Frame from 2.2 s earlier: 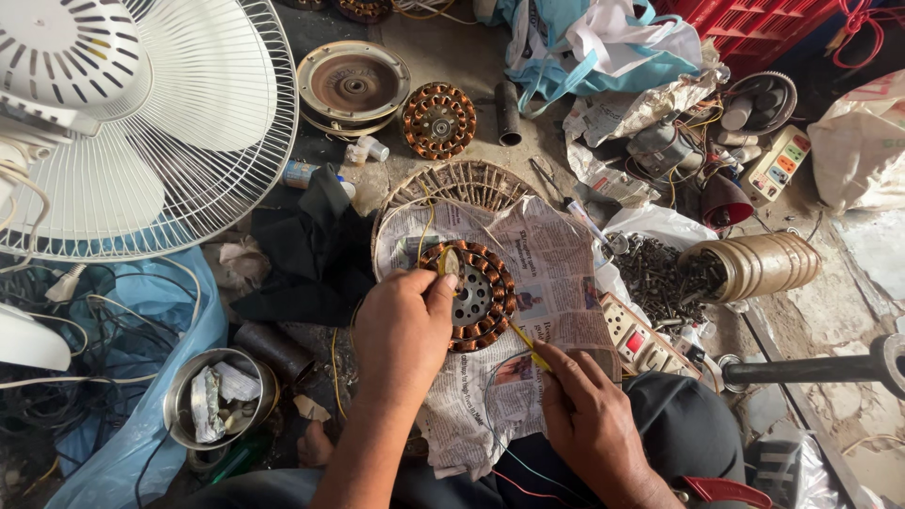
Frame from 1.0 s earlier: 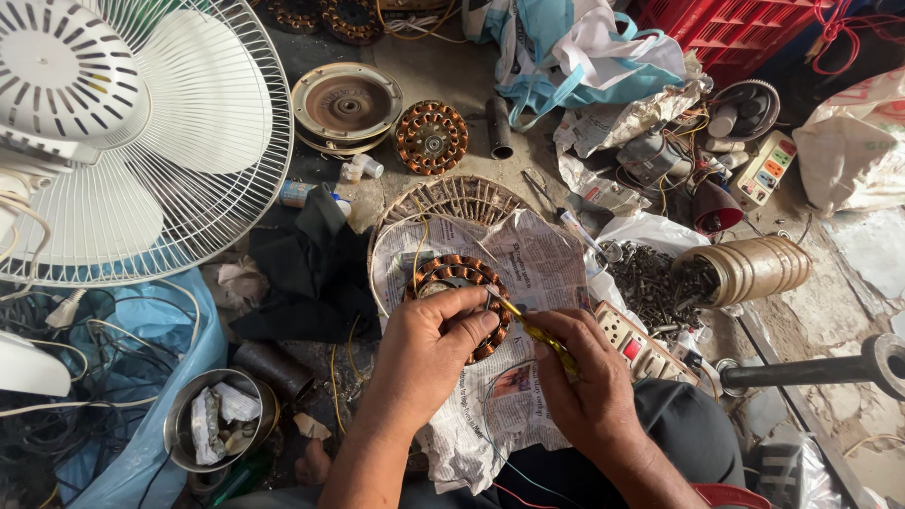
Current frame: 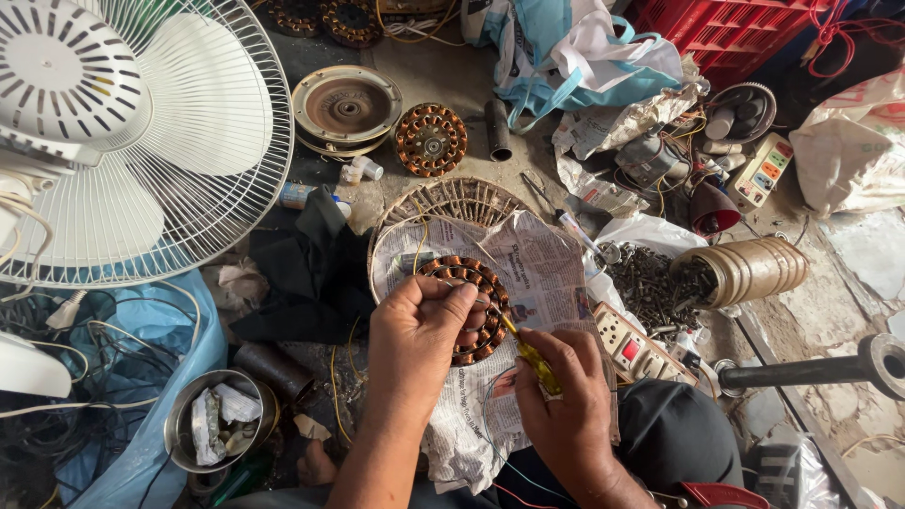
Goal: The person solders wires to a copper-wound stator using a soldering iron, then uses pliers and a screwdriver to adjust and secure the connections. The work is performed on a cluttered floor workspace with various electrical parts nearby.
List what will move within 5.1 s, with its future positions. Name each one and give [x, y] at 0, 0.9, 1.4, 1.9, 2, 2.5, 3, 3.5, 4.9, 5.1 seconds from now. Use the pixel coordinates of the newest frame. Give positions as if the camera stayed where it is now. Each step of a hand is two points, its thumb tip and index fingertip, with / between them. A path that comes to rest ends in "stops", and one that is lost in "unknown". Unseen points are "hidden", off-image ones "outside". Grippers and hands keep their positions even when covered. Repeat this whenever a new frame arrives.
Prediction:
yellow-handled screwdriver: [532, 356] [535, 352] [541, 357] [511, 351] [511, 350] [509, 352] [510, 351] [505, 481] hidden hidden
soldering iron: [568, 223] [568, 223] [568, 223] [568, 223] [568, 223] [568, 223] [568, 223] [568, 223] [598, 211] [586, 213]
left hand: [470, 288]/[469, 293] [469, 286]/[466, 293] [466, 287]/[463, 294] [469, 285]/[467, 292] [469, 286]/[469, 293] [470, 286]/[469, 293] [469, 288]/[470, 295] [466, 302]/[457, 295] [420, 283]/[412, 284] [415, 285]/[408, 286]
right hand: [525, 365]/[528, 334] [530, 363]/[534, 334] [536, 361]/[539, 334] [521, 375]/[513, 343] [520, 372]/[510, 342] [516, 378]/[511, 345] [510, 374]/[509, 344] [534, 478]/[526, 453] [584, 246]/[591, 223] [582, 240]/[597, 223]

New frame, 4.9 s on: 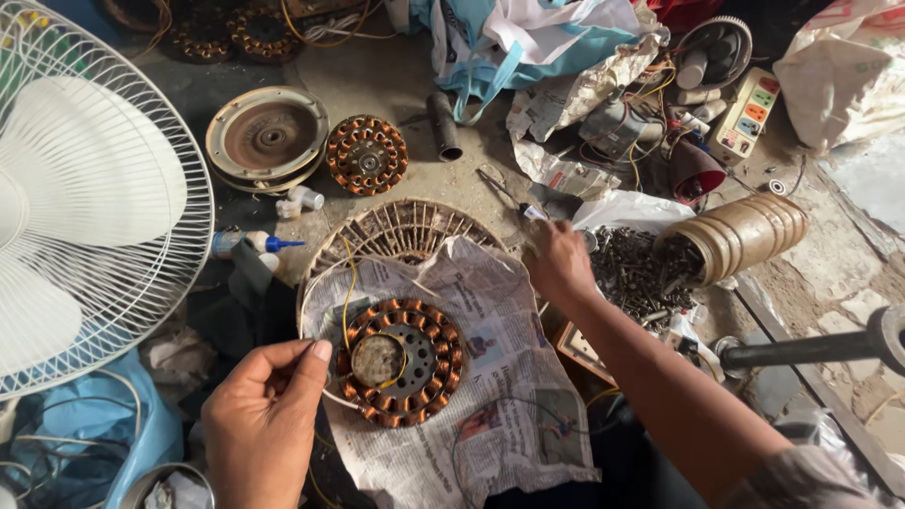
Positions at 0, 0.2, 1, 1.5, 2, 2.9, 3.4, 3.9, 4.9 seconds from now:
soldering iron: [532, 213] [524, 214] [494, 305] [452, 431] outside outside outside outside outside
white stator lead wire: [332, 396] [333, 407] [295, 337] stops
left hand: [321, 351]/[317, 350] [319, 351]/[315, 352] outside outside outside outside outside outside outside

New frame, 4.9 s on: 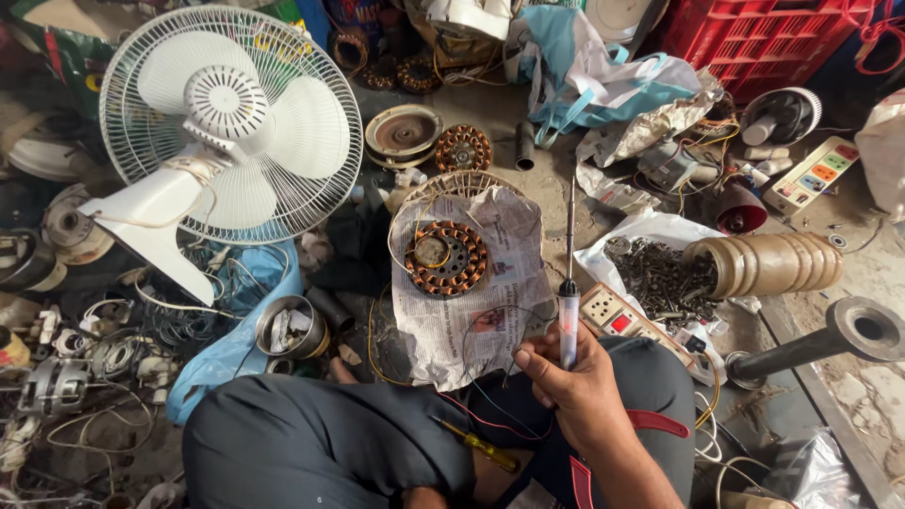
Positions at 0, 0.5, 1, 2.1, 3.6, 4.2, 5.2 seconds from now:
soldering iron: [568, 293] [582, 292] [589, 288] [501, 284] [492, 319] stops
small coil of solder wire: hidden hidden [423, 382] [445, 338] [370, 261] stops
left hand: [462, 465]/[471, 440] [453, 468]/[469, 442] [424, 409]/[432, 370] [435, 326]/[440, 314] [368, 259]/[361, 256] stops
right hand: [525, 357]/[547, 341] [537, 354]/[561, 341] [540, 345]/[562, 335] [464, 329]/[478, 323] [511, 344]/[523, 329] stops

